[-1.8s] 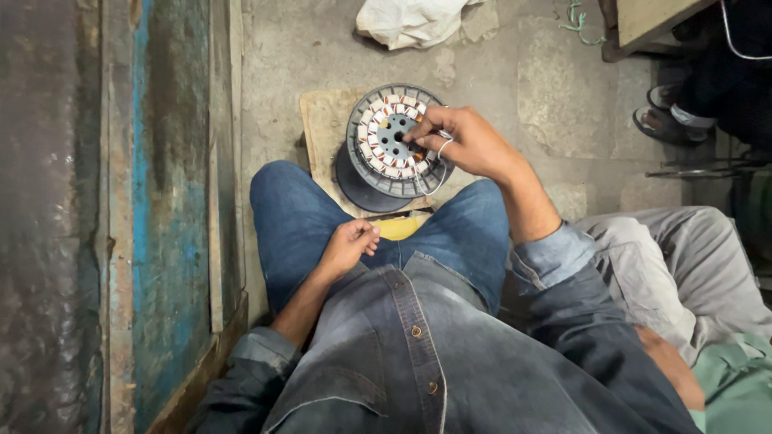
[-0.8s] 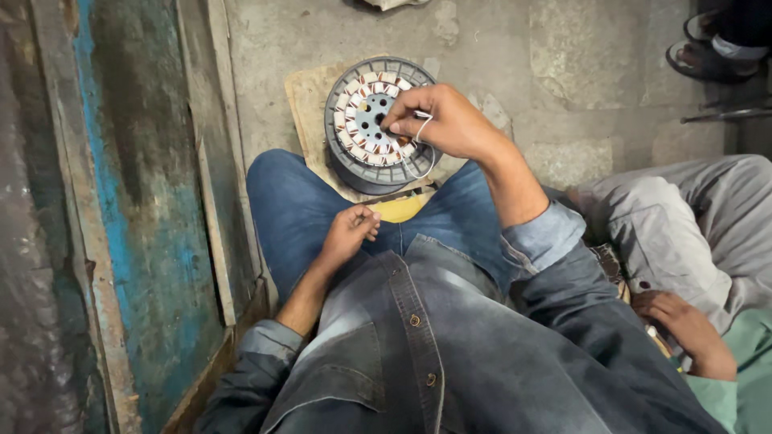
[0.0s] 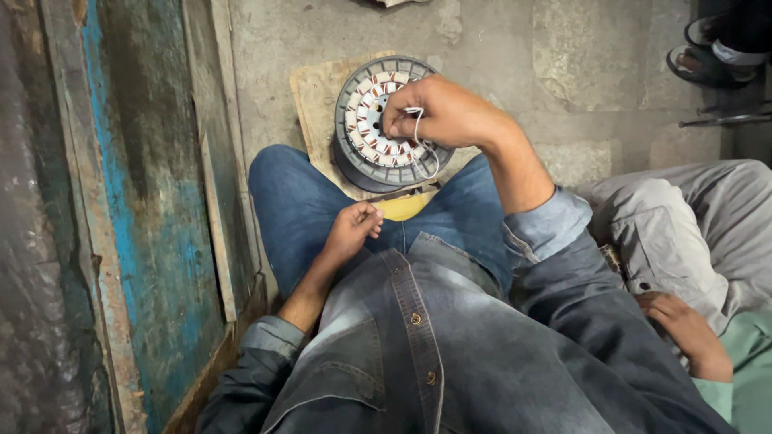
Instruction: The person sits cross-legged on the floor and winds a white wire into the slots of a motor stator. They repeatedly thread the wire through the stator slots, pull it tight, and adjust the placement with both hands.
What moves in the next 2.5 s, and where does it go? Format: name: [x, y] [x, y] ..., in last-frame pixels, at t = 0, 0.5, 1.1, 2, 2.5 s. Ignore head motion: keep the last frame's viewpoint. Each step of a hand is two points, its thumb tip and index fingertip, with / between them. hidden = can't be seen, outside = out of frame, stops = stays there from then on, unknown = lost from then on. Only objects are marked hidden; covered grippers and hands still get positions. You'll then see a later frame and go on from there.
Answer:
white wire: [416, 130] [453, 121] [436, 182] [466, 180] [476, 181]
left hand: [386, 208]/[383, 214] [386, 201]/[386, 206] [414, 197]/[415, 204] [425, 161]/[419, 128] [428, 153]/[425, 123]
right hand: [399, 125]/[392, 123] [434, 104]/[433, 98] [431, 193]/[428, 186] [487, 157]/[484, 150] [532, 166]/[516, 177]

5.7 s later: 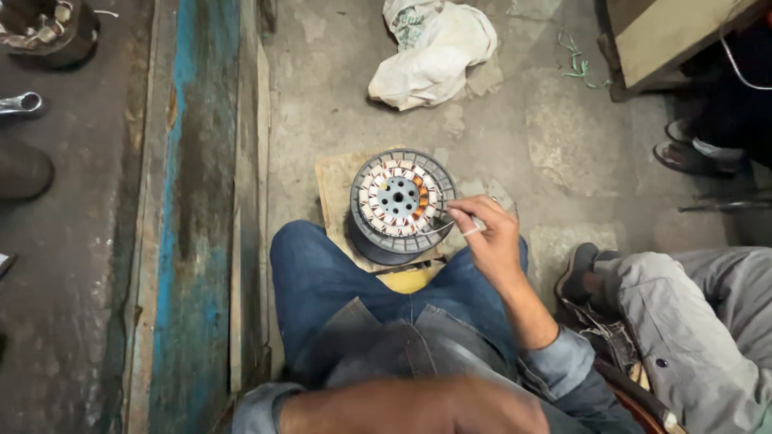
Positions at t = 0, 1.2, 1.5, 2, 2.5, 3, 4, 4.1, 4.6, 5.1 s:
white wire: [452, 225] [439, 229] [427, 212] [416, 206] [414, 201] [403, 193] [416, 192] [417, 190] [432, 216] [419, 232]
right hand: [454, 219]/[452, 211] [434, 211]/[413, 201] [428, 204]/[410, 197] [417, 200]/[406, 202] [415, 195]/[402, 193] [401, 190]/[393, 191] [423, 185]/[407, 184] [424, 183]/[408, 181] [429, 197]/[418, 188] [412, 214]/[410, 203]

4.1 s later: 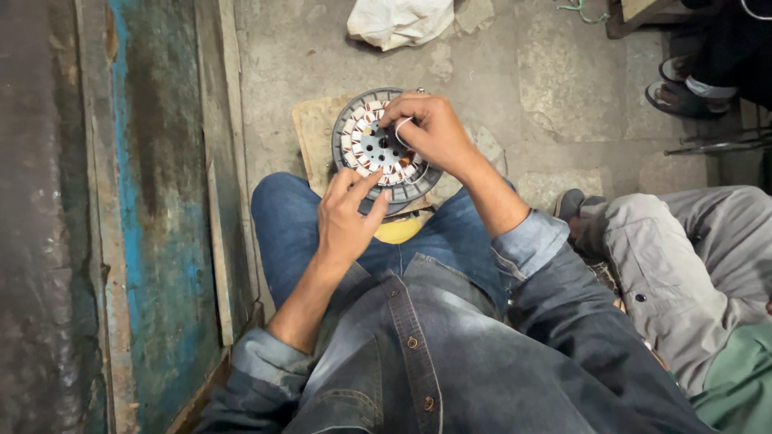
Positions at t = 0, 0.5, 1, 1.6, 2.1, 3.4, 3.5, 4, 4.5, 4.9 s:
white wire: [398, 135] [413, 163] [401, 182] [411, 161] [418, 173] [406, 156] [401, 156] [399, 145] [392, 149] [399, 147]
left hand: [386, 191]/[381, 170] [382, 160]/[380, 164] [379, 169]/[378, 187] [332, 226]/[340, 233] [316, 226]/[336, 227] [319, 228]/[339, 229] [319, 228]/[339, 229] [323, 227]/[341, 228] [327, 229]/[343, 230] [339, 229]/[348, 228]
right hand: [405, 127]/[388, 126] [410, 142]/[397, 132] [392, 162]/[389, 150] [409, 148]/[392, 137] [416, 149]/[392, 141] [385, 148]/[376, 146] [383, 149]/[375, 147] [383, 135]/[377, 138] [382, 141]/[377, 142] [400, 144]/[388, 140]

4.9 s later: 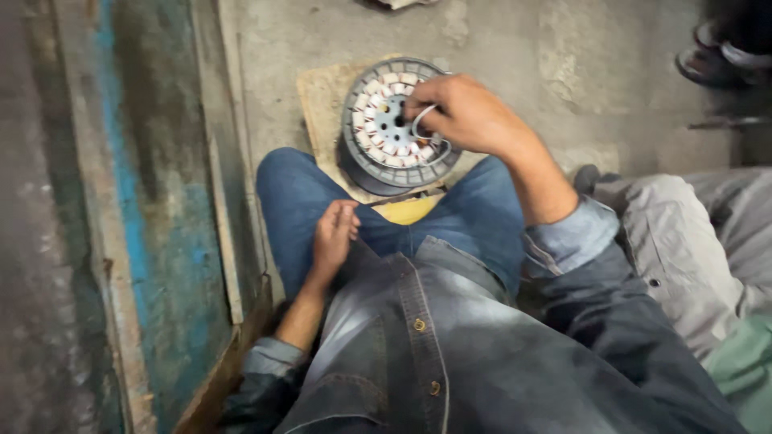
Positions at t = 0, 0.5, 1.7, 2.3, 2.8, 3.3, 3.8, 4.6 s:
white wire: [416, 124] [419, 123] [414, 122] [411, 118] [421, 149] [446, 130] [432, 189] [435, 149]
left hand: [349, 206]/[358, 205] [372, 197]/[370, 196] outside outside outside [36, 140]/[12, 149] [408, 220]/[410, 220] [354, 184]/[358, 189]
right hand: [417, 121]/[405, 115] [418, 114]/[417, 112] [417, 112]/[410, 110] [420, 116]/[413, 113] [407, 113]/[408, 108] [457, 113]/[449, 110] [437, 214]/[433, 207] [453, 208]/[478, 181]

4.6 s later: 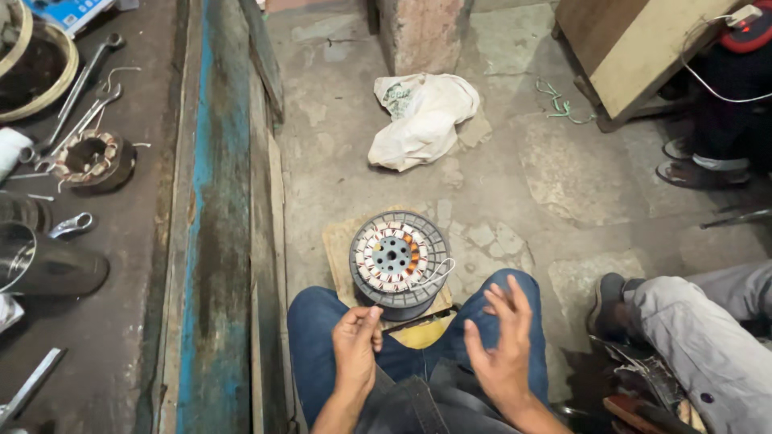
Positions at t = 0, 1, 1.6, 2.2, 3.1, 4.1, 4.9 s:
white wire: [443, 270] [443, 270] [448, 287] [432, 229] [420, 229] [417, 233] [449, 277]
left hand: [375, 310]/[379, 314] [419, 339]/[420, 333] [413, 325]/[419, 344] [392, 341]/[395, 348] [395, 338]/[398, 340] [394, 334]/[397, 337] [409, 277]/[402, 272]
right hand: [463, 322]/[478, 294] [429, 314]/[420, 313] [426, 297]/[423, 291] [417, 239]/[417, 233] [406, 251]/[404, 248] [412, 259]/[409, 256] [419, 280]/[416, 270]

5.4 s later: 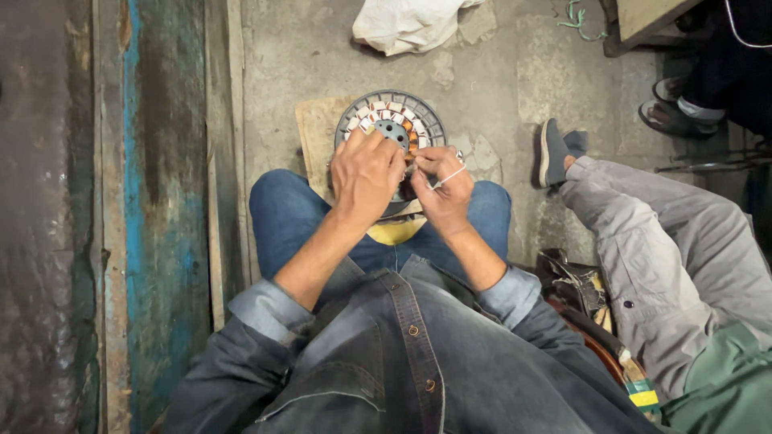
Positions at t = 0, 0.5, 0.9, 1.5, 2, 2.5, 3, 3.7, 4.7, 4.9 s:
white wire: [446, 178] [445, 162] [451, 146] [445, 168] [451, 148] [457, 170] [450, 166] [406, 116] [393, 122] [411, 121]
left hand: [402, 151]/[393, 155] [403, 179]/[404, 197] [384, 198]/[387, 214] [360, 227]/[357, 234] [360, 226]/[358, 230] [359, 225]/[358, 230] [359, 224]/[358, 227] [357, 212]/[356, 217] [356, 218]/[354, 219] [357, 219]/[353, 220]
right hand: [414, 170]/[419, 164] [415, 160]/[419, 162] [416, 146]/[416, 144] [414, 158]/[419, 155] [422, 154]/[423, 148] [427, 156]/[431, 154] [429, 160]/[433, 160] [406, 144]/[396, 136] [400, 162]/[394, 155] [397, 165]/[397, 141]

